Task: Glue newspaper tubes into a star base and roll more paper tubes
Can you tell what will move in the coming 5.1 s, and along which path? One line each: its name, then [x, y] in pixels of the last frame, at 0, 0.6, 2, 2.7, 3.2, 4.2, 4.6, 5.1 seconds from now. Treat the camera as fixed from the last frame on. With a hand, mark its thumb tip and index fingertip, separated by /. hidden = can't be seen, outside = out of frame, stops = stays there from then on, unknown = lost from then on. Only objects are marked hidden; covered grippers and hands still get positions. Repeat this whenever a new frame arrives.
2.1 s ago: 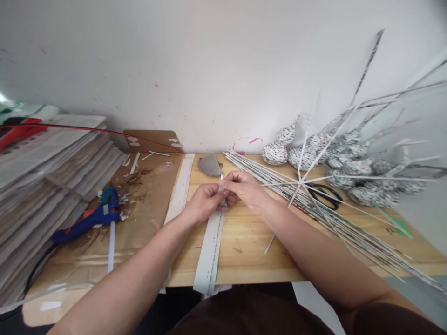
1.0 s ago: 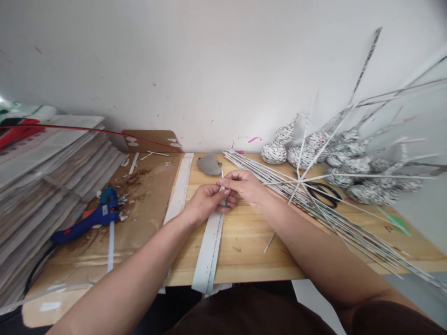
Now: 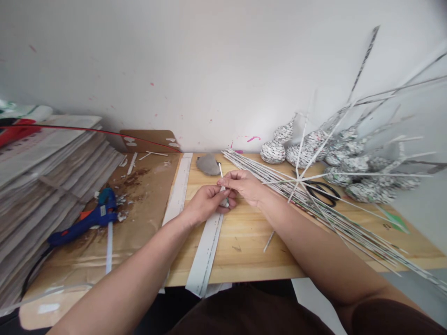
white paper strip rolled into a tube: [210, 233] [210, 231] [214, 223] [216, 221] [217, 219] [221, 215] [224, 213] [223, 207]
right hand: [217, 179]/[224, 185] [219, 180]/[223, 185] [221, 178]/[225, 183] [222, 178]/[227, 184] [221, 180]/[225, 186] [223, 177]/[228, 183] [221, 181]/[225, 186] [212, 170]/[209, 158]

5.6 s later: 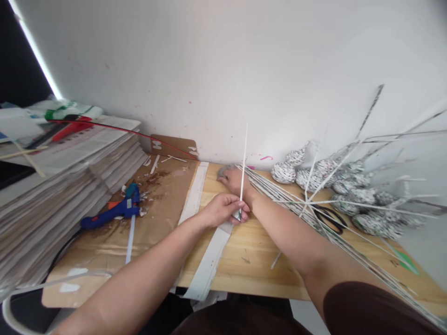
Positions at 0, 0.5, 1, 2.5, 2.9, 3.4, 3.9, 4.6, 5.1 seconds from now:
white paper strip rolled into a tube: [237, 214] [238, 216] [243, 218] [248, 217] [249, 213] [250, 210] stops
left hand: [249, 202]/[248, 211] [250, 205]/[249, 214] [252, 212]/[249, 221] [256, 219]/[255, 227] stops
right hand: [217, 178]/[222, 179] [245, 186]/[235, 188] [246, 189]/[247, 196] [251, 193]/[247, 198] [250, 194]/[252, 197] [251, 194]/[247, 199] [249, 201]/[246, 202] [249, 205]/[249, 205] [249, 206]/[248, 206]

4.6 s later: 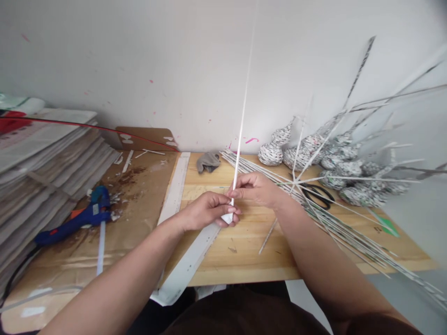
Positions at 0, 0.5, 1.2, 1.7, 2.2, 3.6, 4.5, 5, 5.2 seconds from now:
white paper strip rolled into a tube: [233, 199] [233, 199] [233, 198] [233, 198] [233, 199] [234, 204] [257, 165] [288, 153] [286, 154]
left hand: [238, 209]/[240, 216] [239, 211]/[241, 218] [238, 210]/[241, 217] [238, 211]/[242, 216] [239, 211]/[242, 216] [239, 220]/[245, 224] [200, 167]/[204, 173] [196, 168]/[203, 176] [213, 169]/[213, 160]
right hand: [230, 195]/[230, 194] [230, 195]/[230, 195] [228, 193]/[227, 194] [229, 197]/[230, 199] [226, 194]/[231, 196] [232, 199]/[236, 198] [242, 171]/[252, 168] [279, 145]/[283, 150] [271, 149]/[276, 153]

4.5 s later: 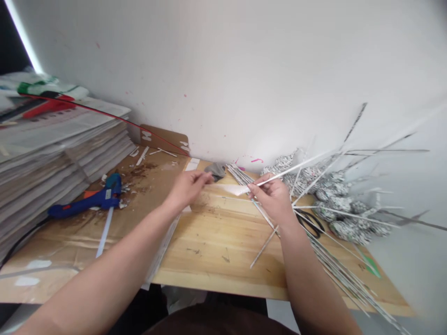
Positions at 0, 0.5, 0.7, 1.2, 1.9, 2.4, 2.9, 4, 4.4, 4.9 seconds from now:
white paper strip rolled into a tube: [262, 183] [290, 178] [288, 179] [272, 186] [262, 186] [246, 193] [245, 205] [207, 232] [203, 260] [210, 266]
small gray cloth: [217, 170] [217, 170] [217, 170] [222, 173] [218, 178] [212, 186] stops
left hand: [211, 175]/[213, 181] [206, 175]/[209, 184] [219, 179]/[220, 171] [220, 173]/[218, 174] [229, 186]/[235, 184] [224, 195]/[224, 203] [217, 192]/[218, 195] [188, 216]/[192, 213] [189, 240]/[188, 243] [198, 244]/[192, 250]
right hand: [249, 186]/[257, 185] [283, 171]/[286, 175] [277, 172]/[280, 176] [257, 182]/[262, 182] [252, 180]/[259, 182] [232, 192]/[238, 191] [225, 202]/[226, 199] [203, 261]/[196, 249] [203, 262]/[205, 260] [208, 264]/[214, 269]

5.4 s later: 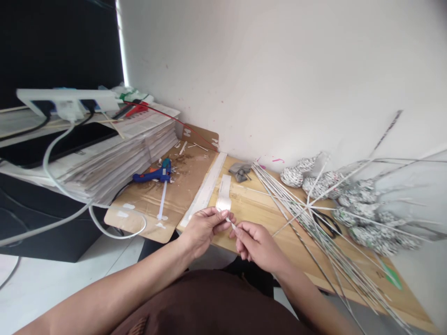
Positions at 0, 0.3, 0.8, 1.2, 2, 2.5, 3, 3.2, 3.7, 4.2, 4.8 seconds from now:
white paper strip rolled into a tube: [234, 227] [232, 226] [233, 233] [236, 238] [231, 230] [233, 234] [235, 240] [234, 238] [233, 234] [232, 234] [238, 245]
right hand: [235, 227]/[233, 239] [233, 230]/[233, 240] [234, 231]/[229, 246] [232, 233]/[228, 243] [230, 231]/[229, 240] [231, 232]/[232, 240] [233, 233]/[232, 248] [232, 234]/[232, 243] [232, 233]/[232, 249] [230, 233]/[230, 242] [229, 230]/[229, 241]

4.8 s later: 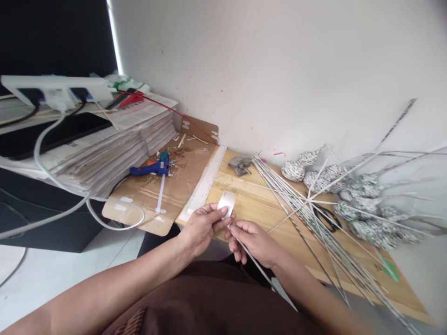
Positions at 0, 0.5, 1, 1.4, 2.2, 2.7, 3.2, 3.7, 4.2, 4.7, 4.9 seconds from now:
white paper strip rolled into a tube: [237, 238] [240, 236] [240, 226] [240, 230] [238, 237] [236, 242] [234, 243] [225, 244] [222, 247] stops
left hand: [227, 209]/[224, 210] [198, 187]/[201, 195] [221, 208]/[221, 208] [222, 209]/[220, 224] [229, 216]/[231, 223] [227, 214]/[225, 219] [219, 209]/[215, 215] [212, 210]/[208, 215] [208, 212]/[205, 215] stops
right hand: [228, 224]/[227, 235] [230, 221]/[227, 225] [233, 215]/[231, 219] [234, 216]/[232, 219] [229, 223]/[227, 228] [227, 227]/[224, 242] [244, 201]/[240, 196] [242, 193]/[240, 193] [241, 195]/[239, 195] [242, 196]/[240, 198] [243, 193]/[241, 194]

